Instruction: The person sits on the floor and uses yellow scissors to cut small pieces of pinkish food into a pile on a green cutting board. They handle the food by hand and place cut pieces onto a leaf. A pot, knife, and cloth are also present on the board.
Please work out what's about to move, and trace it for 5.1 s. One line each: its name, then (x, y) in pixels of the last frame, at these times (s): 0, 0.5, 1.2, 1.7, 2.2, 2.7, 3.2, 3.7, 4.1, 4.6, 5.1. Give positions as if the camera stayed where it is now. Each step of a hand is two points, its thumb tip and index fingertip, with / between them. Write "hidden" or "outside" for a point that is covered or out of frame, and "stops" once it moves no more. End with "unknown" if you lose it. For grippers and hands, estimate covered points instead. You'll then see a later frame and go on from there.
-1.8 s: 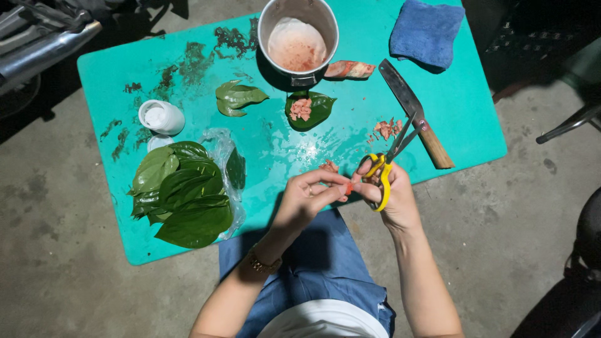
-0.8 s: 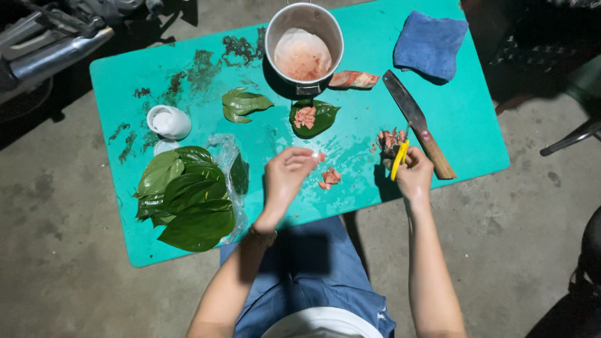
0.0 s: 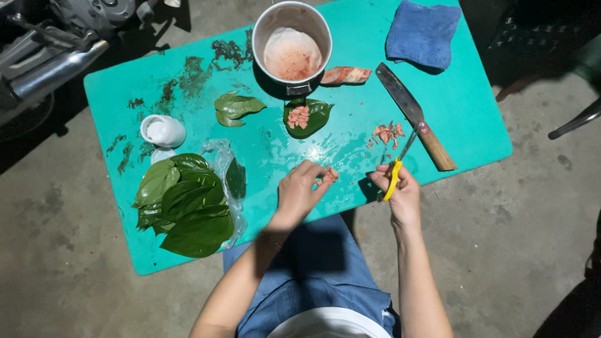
yellow-handled scissors: (398, 164) (384, 167) (373, 169) (380, 170) (387, 171) (387, 176) (386, 173) (384, 171) (389, 177) (384, 195) (391, 164)
small pink food piece: hidden (316, 172) (335, 178) (343, 187) (343, 181) (343, 186) (345, 194) (343, 195) (344, 196) (345, 195) (343, 188)
left hand: (329, 178)/(327, 175) (318, 172)/(318, 166) (327, 179)/(329, 174) (332, 189)/(340, 188) (337, 192)/(336, 183) (338, 195)/(339, 187) (339, 203)/(340, 188) (337, 204)/(337, 191) (335, 203)/(338, 192) (336, 200)/(337, 193) (337, 193)/(338, 178)
right hand: (374, 177)/(379, 168) (363, 182)/(366, 175) (349, 186)/(353, 173) (351, 189)/(354, 174) (350, 185)/(361, 173) (350, 193)/(358, 177) (356, 197)/(359, 181) (354, 199)/(356, 181) (352, 197)/(359, 182) (349, 199)/(364, 186) (359, 184)/(366, 172)

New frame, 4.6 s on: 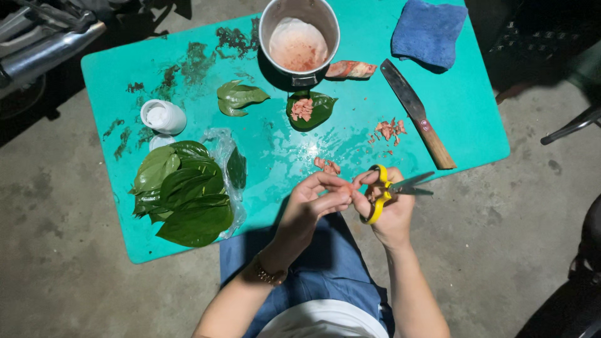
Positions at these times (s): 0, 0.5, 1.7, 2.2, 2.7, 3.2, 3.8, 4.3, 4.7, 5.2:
yellow-handled scissors: (389, 191) (397, 160) (399, 182) (416, 175) (405, 156) (389, 163) (394, 175) (415, 176) (408, 158) (385, 164)
left hand: (341, 194)/(343, 187) (343, 187)/(344, 172) (347, 189)/(352, 182) (351, 187)/(348, 176) (346, 183)/(345, 176) (344, 189)/(348, 184) (345, 188)/(347, 182) (345, 188)/(346, 181) (347, 186)/(344, 171) (348, 194)/(348, 182)
right hand: (354, 194)/(370, 181) (364, 179)/(372, 167) (362, 192)/(376, 177) (382, 169)/(400, 163) (374, 167)/(383, 158) (358, 189)/(363, 173) (359, 192)/(370, 177) (380, 179)/(396, 169) (376, 172)/(385, 154) (361, 193)/(362, 176)

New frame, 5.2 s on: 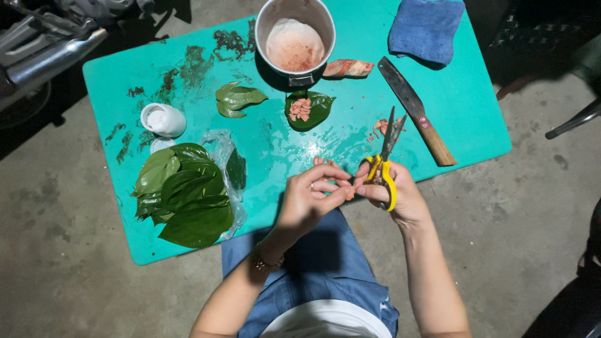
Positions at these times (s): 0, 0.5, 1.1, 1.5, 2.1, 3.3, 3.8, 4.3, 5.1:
yellow-handled scissors: (383, 161) (388, 168) (409, 158) (395, 145) (397, 160) (381, 167) (383, 171) (381, 169) (389, 158)
small pink food piece: (349, 193) (350, 202) (354, 174) (322, 148) hidden hidden hidden hidden hidden
small pink food piece: hidden hidden hidden hidden (315, 162) (315, 158) (316, 157) (325, 160) (352, 182)
left hand: (346, 192)/(346, 179) (347, 194)/(348, 188) (343, 175)/(340, 167) (313, 152)/(309, 148) (300, 135)/(301, 130) (310, 151)/(309, 150) (311, 151)/(306, 146) (327, 158)/(323, 148) (342, 178)/(346, 172)
right hand: (359, 191)/(360, 174) (360, 197)/(362, 179) (379, 156)/(393, 150) (377, 153)/(386, 145) (375, 172)/(379, 163) (360, 186)/(365, 177) (362, 188)/(366, 180) (360, 184)/(364, 174) (360, 183)/(364, 169)

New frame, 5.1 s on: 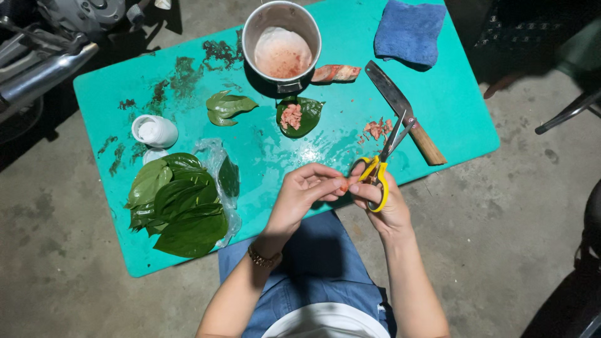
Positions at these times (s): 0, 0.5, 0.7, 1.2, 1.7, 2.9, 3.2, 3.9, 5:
yellow-handled scissors: (380, 161) (385, 162) (382, 158) (379, 157) (377, 156) (385, 153) (379, 157) (388, 150) (384, 153)
small pink food piece: (345, 186) (341, 182) (339, 179) (340, 179) (342, 182) (340, 170) stops
left hand: (335, 182)/(339, 176) (334, 178)/(335, 174) (333, 178)/(333, 171) (333, 179)/(334, 173) (334, 178)/(335, 171) (332, 172)/(334, 162) (330, 170)/(332, 163) stops
right hand: (353, 186)/(356, 173) (352, 182)/(358, 169) (353, 179)/(356, 169) (348, 183)/(353, 169) (351, 183)/(353, 169) (348, 171)/(359, 158) (343, 174)/(355, 159) (357, 165)/(365, 154) (347, 174)/(355, 160)

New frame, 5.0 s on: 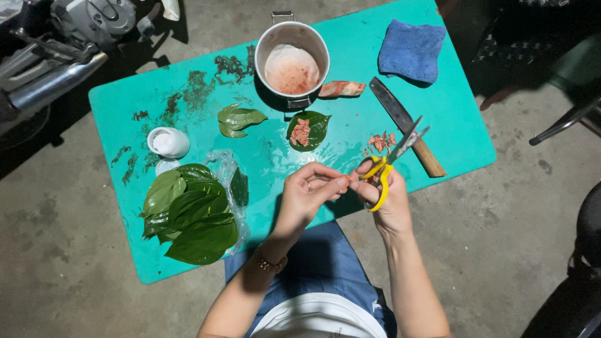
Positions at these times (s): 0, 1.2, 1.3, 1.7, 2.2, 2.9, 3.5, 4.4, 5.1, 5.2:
yellow-handled scissors: (388, 163) (383, 169) (377, 174) (383, 164) (378, 160) (382, 179) (393, 163) (384, 159) (369, 175) (353, 192)
small pink food piece: (347, 179) (339, 177) (338, 178) (343, 185) (343, 186) (342, 187) (341, 179) (341, 183) (333, 175) (333, 173)
left hand: (341, 182)/(340, 177) (335, 182)/(335, 170) (335, 180)/(332, 171) (337, 185)/(339, 176) (338, 190)/(340, 181) (337, 189)/(338, 180) (336, 182)/(333, 174) (336, 187)/(332, 178) (326, 179)/(321, 174) (326, 176)/(321, 171)
right hand: (353, 184)/(361, 170) (356, 186)/(362, 171) (352, 190)/(354, 178) (355, 188)/(357, 172) (352, 190)/(353, 172) (350, 192)/(358, 175) (356, 185)/(365, 168) (353, 186)/(355, 169) (352, 194)/(345, 182) (338, 213)/(333, 195)

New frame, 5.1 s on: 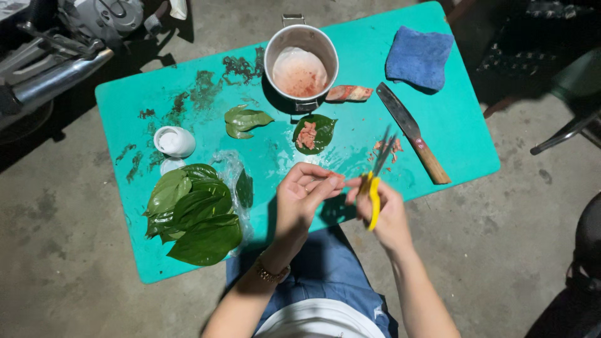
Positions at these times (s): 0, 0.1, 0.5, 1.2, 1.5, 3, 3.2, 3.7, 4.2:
yellow-handled scissors: (375, 178) (358, 195) (350, 195) (367, 183) (351, 196) (399, 172) (394, 173) stops
small pink food piece: (339, 177) (339, 175) (342, 175) (345, 178) (342, 174) (353, 187) (351, 190) (350, 190) (352, 197)
left hand: (332, 180)/(327, 175) (332, 178)/(327, 173) (337, 180)/(331, 176) (337, 179)/(334, 173) (336, 177)/(333, 169) (343, 192)/(345, 180) (344, 194)/(346, 179) (340, 194)/(342, 186) (341, 195)/(348, 189)
right hand: (357, 197)/(350, 184) (343, 215)/(338, 197) (341, 223)/(332, 204) (362, 201)/(345, 202) (340, 220)/(332, 204) (363, 189)/(366, 172) (358, 188)/(363, 172) (360, 192)/(362, 177) (359, 200)/(359, 183)

